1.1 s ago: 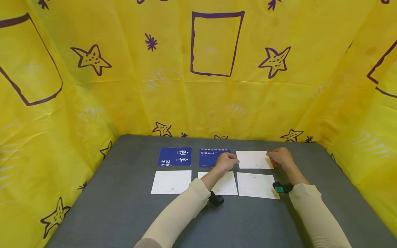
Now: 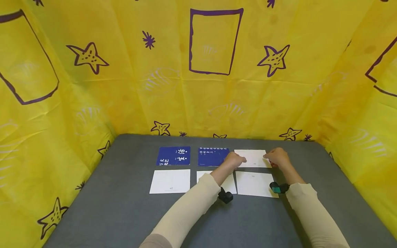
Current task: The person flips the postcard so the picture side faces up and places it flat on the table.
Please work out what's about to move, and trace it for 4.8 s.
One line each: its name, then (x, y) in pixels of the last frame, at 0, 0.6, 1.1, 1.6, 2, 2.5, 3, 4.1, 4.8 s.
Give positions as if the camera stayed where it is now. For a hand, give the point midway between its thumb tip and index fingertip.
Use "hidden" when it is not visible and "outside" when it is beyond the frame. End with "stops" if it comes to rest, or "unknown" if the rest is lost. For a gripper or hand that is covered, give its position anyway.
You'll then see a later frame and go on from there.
left hand: (242, 162) (238, 160) (236, 159) (234, 160) (234, 160) (234, 161) (234, 161) (232, 157) (233, 154)
right hand: (265, 160) (267, 162) (267, 164) (267, 164) (267, 163) (267, 163) (268, 161) (268, 155) (269, 152)

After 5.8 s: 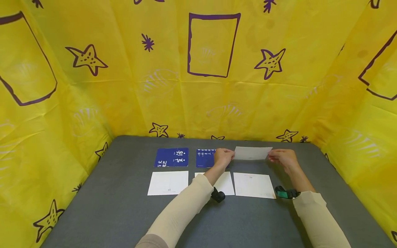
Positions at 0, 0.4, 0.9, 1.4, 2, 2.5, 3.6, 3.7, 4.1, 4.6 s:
left hand: (233, 155) (233, 153) (233, 153) (235, 155) (234, 158) (232, 161) (234, 163) (234, 163) (225, 162) (212, 162)
right hand: (268, 153) (268, 152) (270, 150) (267, 154) (265, 157) (266, 158) (268, 158) (268, 158) (262, 158) (255, 158)

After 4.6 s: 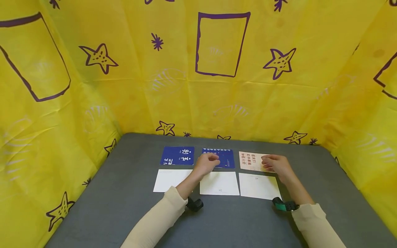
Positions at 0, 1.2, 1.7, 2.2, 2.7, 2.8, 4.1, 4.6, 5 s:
left hand: (217, 161) (190, 164) (176, 164) (161, 167) (153, 177) (154, 177) stops
right hand: (262, 159) (230, 163) (212, 167) (196, 174) (190, 179) (188, 180) (189, 183) (191, 181) (191, 180)

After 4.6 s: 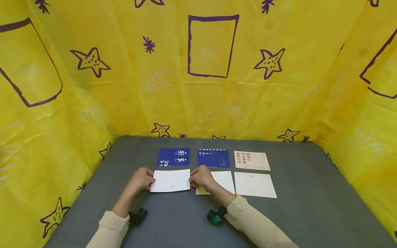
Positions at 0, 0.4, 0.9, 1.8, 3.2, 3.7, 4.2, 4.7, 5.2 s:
pink postcard with large red characters and white back: (171, 180) (171, 181) (172, 178) (172, 173) (175, 168) stops
left hand: (150, 182) (151, 182) (151, 179) (151, 173) (154, 169) (155, 169) (154, 169) stops
right hand: (186, 181) (186, 181) (187, 178) (187, 175) (191, 168) stops

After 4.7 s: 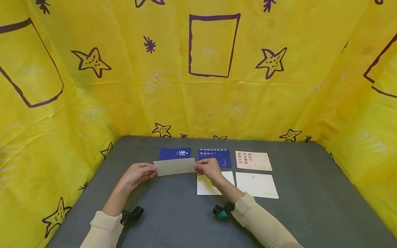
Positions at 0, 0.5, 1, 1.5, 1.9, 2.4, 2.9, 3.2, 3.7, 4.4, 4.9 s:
pink postcard with large red characters and white back: (176, 167) (175, 169) (174, 169) (173, 170) (173, 171) (171, 174) (170, 178) (170, 180) stops
left hand: (153, 170) (152, 169) (153, 171) (152, 171) (152, 171) (151, 174) (150, 178) (149, 181) (149, 179) (170, 174) (187, 174)
right hand: (192, 167) (191, 168) (190, 168) (189, 170) (189, 169) (187, 173) (186, 177) (186, 180) (187, 182) (207, 173) (220, 169)

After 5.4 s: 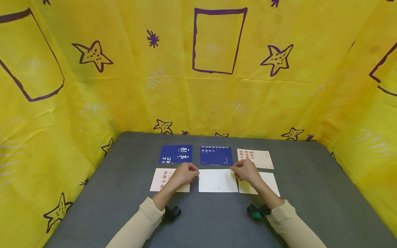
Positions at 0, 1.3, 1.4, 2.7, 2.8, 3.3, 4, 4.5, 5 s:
white-backed postcard: (218, 180) (217, 180) (217, 180) (217, 180) (217, 180) (217, 179) (217, 179) (218, 176) (219, 172)

